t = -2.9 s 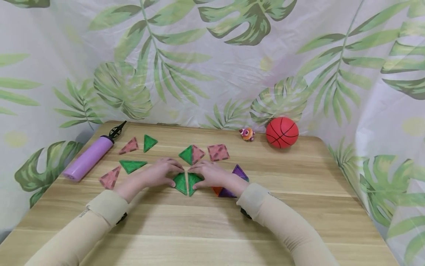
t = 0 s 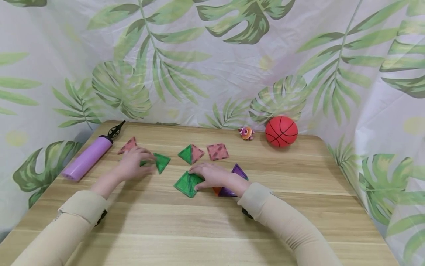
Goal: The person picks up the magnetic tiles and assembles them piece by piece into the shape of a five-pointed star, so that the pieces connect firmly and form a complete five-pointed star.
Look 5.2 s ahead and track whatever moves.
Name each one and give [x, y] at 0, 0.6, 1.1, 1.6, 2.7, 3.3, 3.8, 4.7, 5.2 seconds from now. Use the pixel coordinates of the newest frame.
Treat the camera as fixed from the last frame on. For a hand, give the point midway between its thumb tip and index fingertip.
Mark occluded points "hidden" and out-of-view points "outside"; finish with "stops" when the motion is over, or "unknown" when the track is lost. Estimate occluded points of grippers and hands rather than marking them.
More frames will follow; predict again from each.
green triangular magnetic tile: [142, 163] [133, 165] [138, 167] [142, 166] [156, 161] stops
pink triangular magnetic tile: [129, 145] [129, 145] [129, 145] [129, 145] [129, 145] [135, 148] [136, 158] [152, 176] [156, 177]
left hand: [148, 163] [129, 166] [133, 167] [133, 163] [138, 151] [133, 156] [130, 157] [143, 175] [140, 173]
right hand: [185, 179] [182, 177] [164, 172] unknown

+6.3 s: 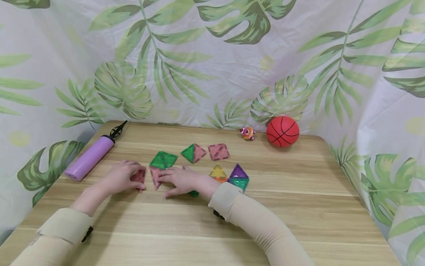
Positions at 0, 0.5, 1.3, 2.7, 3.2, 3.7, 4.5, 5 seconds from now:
left hand: [139, 177] [143, 175] [147, 175] [169, 157] [203, 160] [210, 169] [209, 167] [210, 163]
right hand: [153, 186] [155, 180] [158, 170] [197, 158] [228, 164] [232, 170] [232, 171] [233, 168]

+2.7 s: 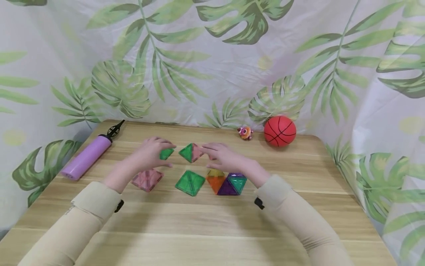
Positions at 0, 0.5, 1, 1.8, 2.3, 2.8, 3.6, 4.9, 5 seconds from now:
left hand: [167, 156] [201, 159] [209, 169] [207, 167] [208, 162] [212, 163] [218, 167] [183, 176] [182, 179]
right hand: [195, 157] [226, 163] [230, 170] [230, 171] [231, 167] [233, 166] [227, 170] [220, 180] [220, 182]

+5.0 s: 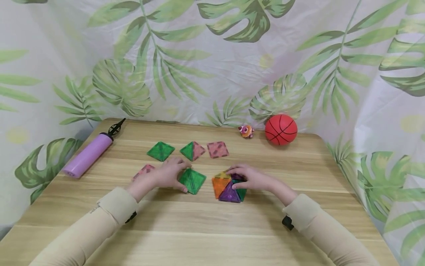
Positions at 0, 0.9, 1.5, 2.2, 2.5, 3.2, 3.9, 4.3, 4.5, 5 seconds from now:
green triangular magnetic tile: [188, 182] [185, 180] [193, 164] [208, 163] [210, 166] [211, 170] stops
green triangular magnetic tile: [198, 180] [195, 175] [205, 162] [219, 162] [221, 165] [221, 169] stops
multicolored magnetic tile assembly: [230, 185] [224, 188] [222, 191] stops
left hand: [183, 177] [180, 167] [193, 149] [201, 154] [201, 157] [202, 163] [201, 162] [185, 158] [174, 158] [149, 167]
right hand: [221, 180] [214, 182] [213, 166] [216, 157] [216, 159] [216, 165] [213, 164] [213, 169] [211, 175] [209, 178]

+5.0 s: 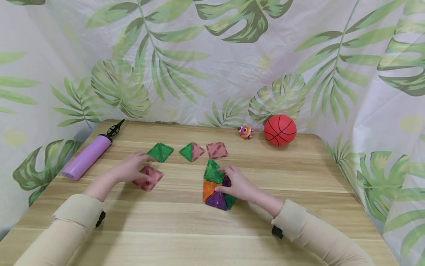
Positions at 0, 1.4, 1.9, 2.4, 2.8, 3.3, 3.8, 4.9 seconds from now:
green triangular magnetic tile: [209, 172] [204, 181] [203, 183] [202, 184] stops
green triangular magnetic tile: [217, 171] [211, 175] [209, 176] [208, 177] stops
pink triangular magnetic tile: [154, 177] [154, 176] [156, 173] [157, 173] [163, 172] [178, 158] [208, 157] [222, 163]
pink triangular magnetic tile: [143, 181] [144, 182] [147, 179] [149, 178] [152, 177] [168, 162] [197, 161] [212, 165]
left hand: [148, 168] [144, 172] [145, 170] [146, 171] [152, 161] [168, 146] [195, 145] [205, 153]

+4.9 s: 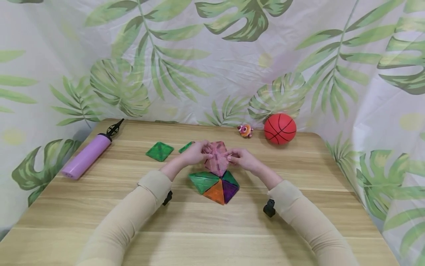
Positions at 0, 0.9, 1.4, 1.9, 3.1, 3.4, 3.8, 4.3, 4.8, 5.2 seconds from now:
green triangular magnetic tile: [201, 185] [201, 185] [201, 185] [200, 186] [208, 195] [208, 195] [211, 195] [218, 197] stops
green triangular magnetic tile: [207, 176] [207, 176] [207, 176] [205, 177] [204, 187] [204, 187] [206, 188] [209, 194] [212, 198] [211, 198]
green triangular magnetic tile: [165, 151] [165, 151] [165, 151] [167, 149] [166, 150] [165, 152] [164, 154] [163, 158] [168, 159] [179, 151]
green triangular magnetic tile: [154, 152] [154, 152] [154, 152] [159, 156] [157, 150] [155, 152] [154, 159] [152, 164] [156, 163] [168, 154]
pink triangular magnetic tile: [222, 163] [220, 167] [219, 167] [219, 167] [214, 168] [214, 168] [213, 169] [208, 174] stops
pink triangular magnetic tile: [212, 164] [211, 168] [211, 168] [211, 168] [206, 171] [207, 171] [205, 172] [202, 180] [201, 184] [201, 184]
left hand: [205, 152] [203, 155] [185, 146] [164, 142] [155, 147] [155, 148] [154, 149] [153, 153] [156, 148] [170, 140]
right hand: [218, 157] [216, 163] [216, 164] [209, 176] [212, 177] [213, 177] [214, 178] [214, 179] [215, 176] [217, 164]

